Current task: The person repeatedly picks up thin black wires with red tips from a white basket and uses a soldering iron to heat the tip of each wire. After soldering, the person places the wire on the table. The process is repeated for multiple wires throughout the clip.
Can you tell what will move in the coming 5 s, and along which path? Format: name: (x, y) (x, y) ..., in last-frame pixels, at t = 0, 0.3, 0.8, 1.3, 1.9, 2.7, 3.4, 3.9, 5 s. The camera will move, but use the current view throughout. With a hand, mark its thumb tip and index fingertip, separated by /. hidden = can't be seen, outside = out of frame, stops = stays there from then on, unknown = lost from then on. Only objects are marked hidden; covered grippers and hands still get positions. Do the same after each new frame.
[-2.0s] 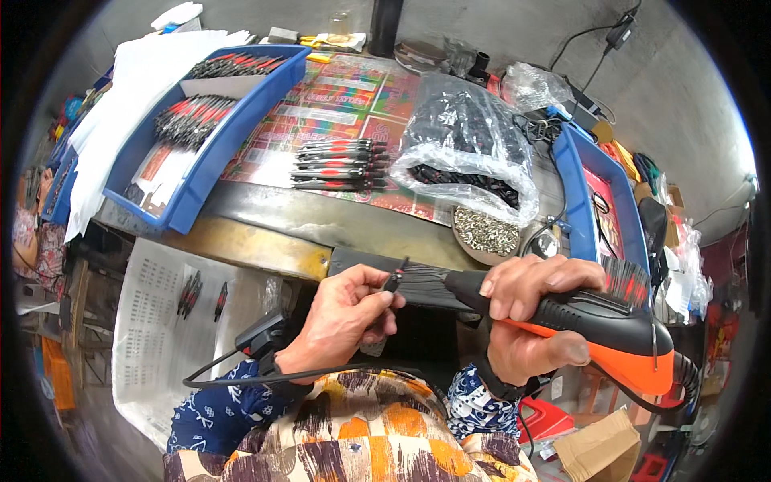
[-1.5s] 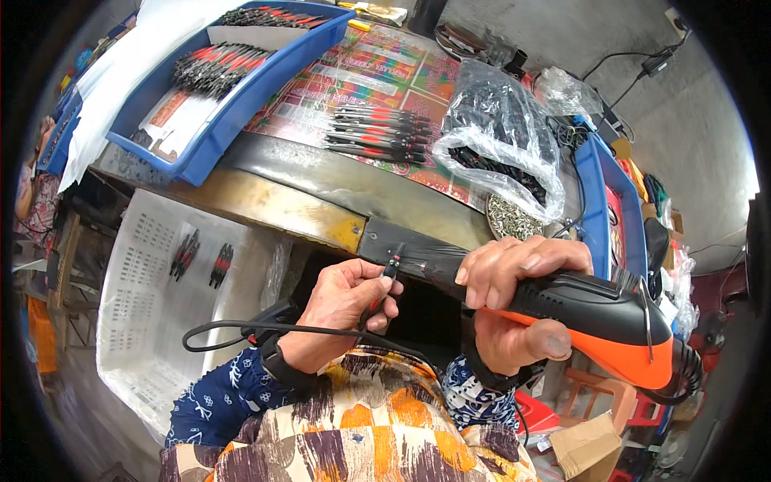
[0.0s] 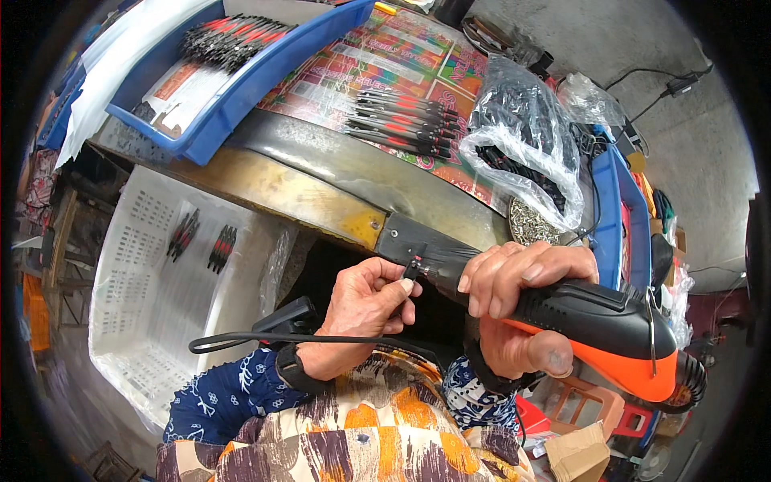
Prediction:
orange and black electric tool: (581, 323) (580, 324) (578, 311) (580, 308) (580, 312) (571, 308) (567, 288) (560, 276) (614, 300)
thin black and red compass-like piece: (399, 298) (400, 298) (401, 297) (402, 297) (401, 298) (400, 297) (400, 297) (398, 294) (277, 150)
left hand: (411, 278)/(411, 279) (412, 280)/(412, 283) (414, 283)/(413, 285) (414, 280)/(413, 282) (414, 278)/(413, 280) (416, 281)/(414, 281) (416, 281)/(413, 283) (415, 283)/(412, 285) (302, 144)/(297, 128)
right hand: (510, 384)/(544, 270) (546, 402)/(519, 271) (552, 390)/(520, 264) (555, 386)/(514, 245) (556, 405)/(521, 250) (558, 412)/(521, 254) (532, 362)/(487, 235) (523, 334)/(484, 223) (625, 336)/(579, 247)

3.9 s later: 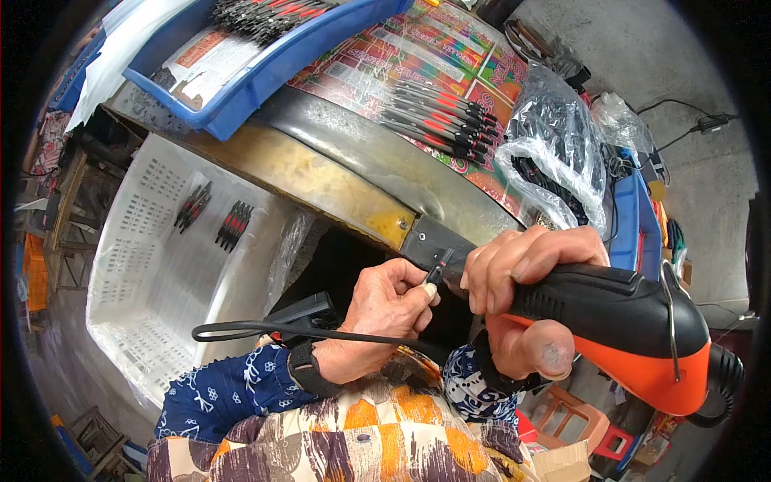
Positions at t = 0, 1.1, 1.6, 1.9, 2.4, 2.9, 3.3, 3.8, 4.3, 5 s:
orange and black electric tool: (600, 322) (631, 341) (630, 320) (632, 321) (629, 326) (630, 359) (621, 376) (607, 357) (602, 350) (599, 343)
thin black and red compass-like piece: (418, 298) (306, 132) (318, 109) (307, 112) stops
thin black and red compass-like piece: (434, 142) (434, 142) (434, 142) (434, 143) (435, 145) (417, 215) (402, 296) (412, 293) (414, 295) (417, 296)
left hand: (436, 287)/(432, 289) (335, 130)/(331, 111) (367, 109)/(375, 90) (443, 142)/(457, 127) (442, 137)/(455, 124) (432, 226)/(438, 204) (420, 283)/(419, 274) (428, 282)/(425, 279) (431, 283)/(426, 283) (432, 285)/(427, 285)
right hand: (565, 378)/(530, 251) (638, 378)/(607, 283) (609, 340)/(602, 272) (632, 346)/(599, 272) (608, 339)/(609, 281) (616, 407)/(609, 303) (560, 417)/(604, 315) (592, 425)/(573, 288) (588, 424)/(572, 292) (567, 421)/(551, 288)

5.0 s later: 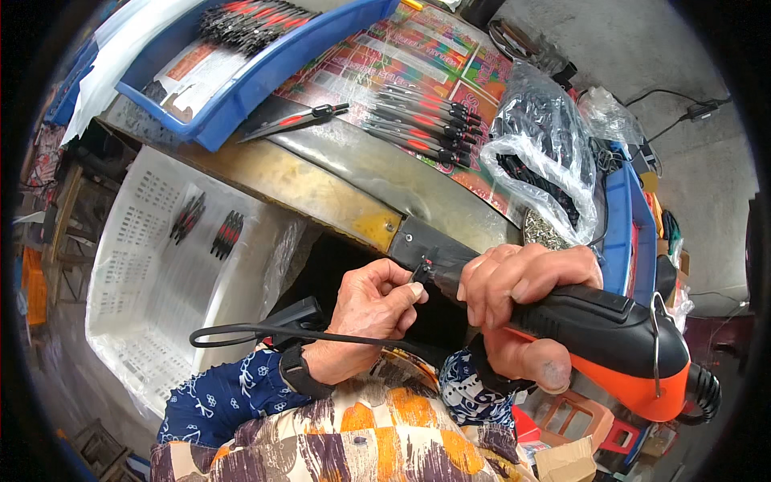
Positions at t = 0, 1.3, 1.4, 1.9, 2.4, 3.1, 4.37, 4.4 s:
orange and black electric tool: (587, 334) (586, 333) (585, 335) (580, 315) (582, 311) (588, 333) (616, 333) (616, 333)
thin black and red compass-like piece: (407, 298) (405, 299) (405, 298) (405, 298) (404, 298) (398, 294) (310, 129) (310, 129)
left hand: (421, 286)/(417, 286) (424, 283)/(417, 284) (424, 284)/(417, 285) (420, 287)/(416, 290) (420, 284)/(414, 288) (419, 291)/(407, 276) (421, 154)/(422, 152) (423, 154)/(424, 152)
right hand: (557, 415)/(534, 280) (559, 433)/(536, 272) (553, 435)/(531, 276) (501, 404)/(499, 255) (443, 368)/(472, 242) (539, 370)/(526, 247) (567, 353)/(581, 277) (559, 352)/(585, 278)

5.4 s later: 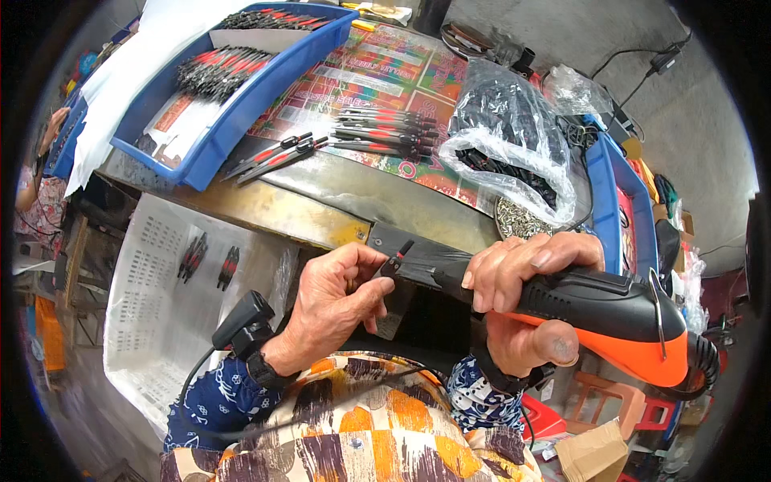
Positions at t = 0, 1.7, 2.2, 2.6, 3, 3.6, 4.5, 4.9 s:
orange and black electric tool: (581, 311) (537, 312) (531, 300) (533, 298) (534, 309) (526, 300) (500, 287) (501, 285)
thin black and red compass-like piece: (377, 287) (387, 303) stops
left hand: (390, 283)/(389, 268) (403, 289)/(397, 288) stops
right hand: (566, 378)/(545, 253) (518, 405)/(487, 265) (509, 393)/(477, 259) (521, 389)/(476, 241) (526, 411)/(485, 251) (522, 408)/(475, 251) (458, 375)/(440, 240) (422, 341)/(432, 231)

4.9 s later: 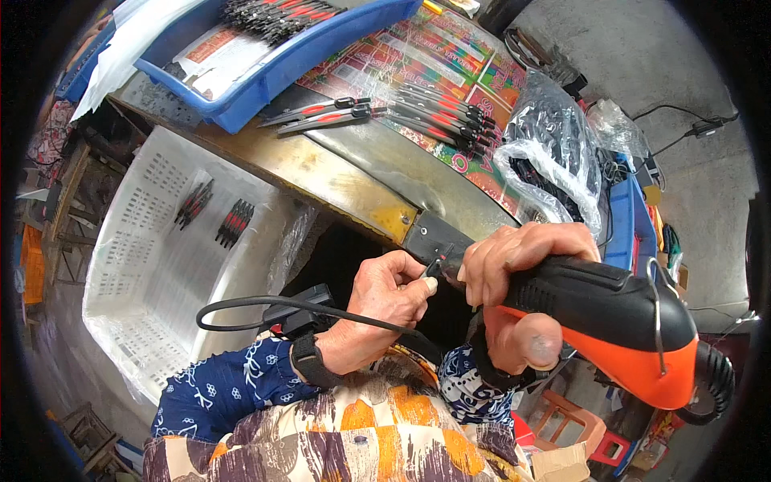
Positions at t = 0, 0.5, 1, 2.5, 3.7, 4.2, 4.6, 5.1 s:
orange and black electric tool: (590, 313) (617, 363) (621, 344) (623, 360) (603, 339) (600, 332) (596, 335) (595, 327)
thin black and red compass-like piece: (417, 295) (392, 245) (339, 128) stops
thin black and red compass-like piece: (436, 135) (436, 135) (436, 135) (468, 131) (410, 286) (413, 287) stops
left hand: (430, 282)/(428, 283) (404, 247)/(399, 228) (352, 139)/(357, 122) (476, 147)/(488, 123) (426, 274)/(422, 273) (429, 276)/(423, 275) stops
right hand: (530, 357)/(517, 243) (585, 401)/(602, 295) (540, 367)/(592, 293) (544, 387)/(606, 313) (584, 405)/(565, 276) (551, 384)/(570, 273) (548, 412)/(542, 283) (560, 400)/(544, 273)

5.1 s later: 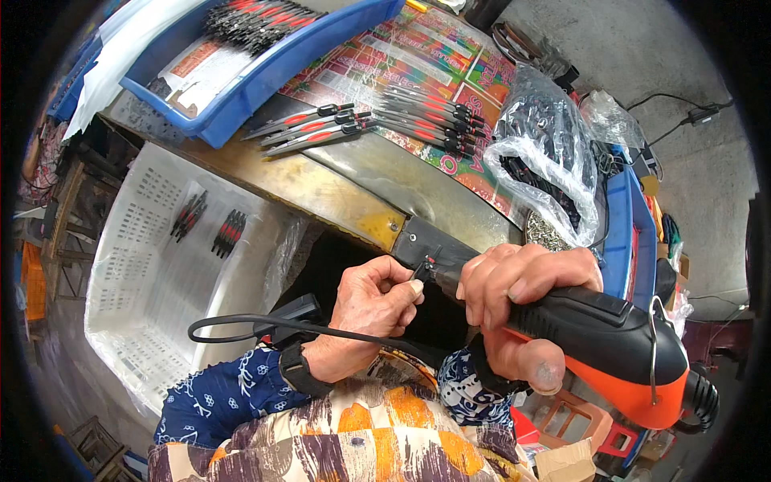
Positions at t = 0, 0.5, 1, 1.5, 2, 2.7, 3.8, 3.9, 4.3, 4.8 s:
orange and black electric tool: (587, 340) (587, 333) (584, 343) (579, 337) (578, 325) (572, 331) (611, 349) (610, 346) (605, 334) (613, 331)
thin black and red compass-like piece: (407, 296) (406, 298) (406, 297) (407, 296) (407, 296) (401, 295) (331, 145) (334, 138) (329, 144) (329, 144)
left hand: (422, 285)/(415, 284) (423, 283)/(417, 282) (422, 283)/(418, 283) (421, 285)/(416, 286) (422, 287)/(415, 288) (417, 282)/(414, 285) (341, 145)/(353, 128) (350, 139)/(364, 122) (425, 141)/(424, 139) (442, 150)/(450, 146)
right hand: (549, 417)/(533, 282) (557, 422)/(535, 263) (551, 436)/(537, 279) (525, 411)/(512, 266) (514, 377)/(504, 254) (472, 360)/(496, 249) (559, 382)/(566, 294) (561, 374)/(567, 290) (522, 351)/(575, 296) (566, 361)/(578, 287)

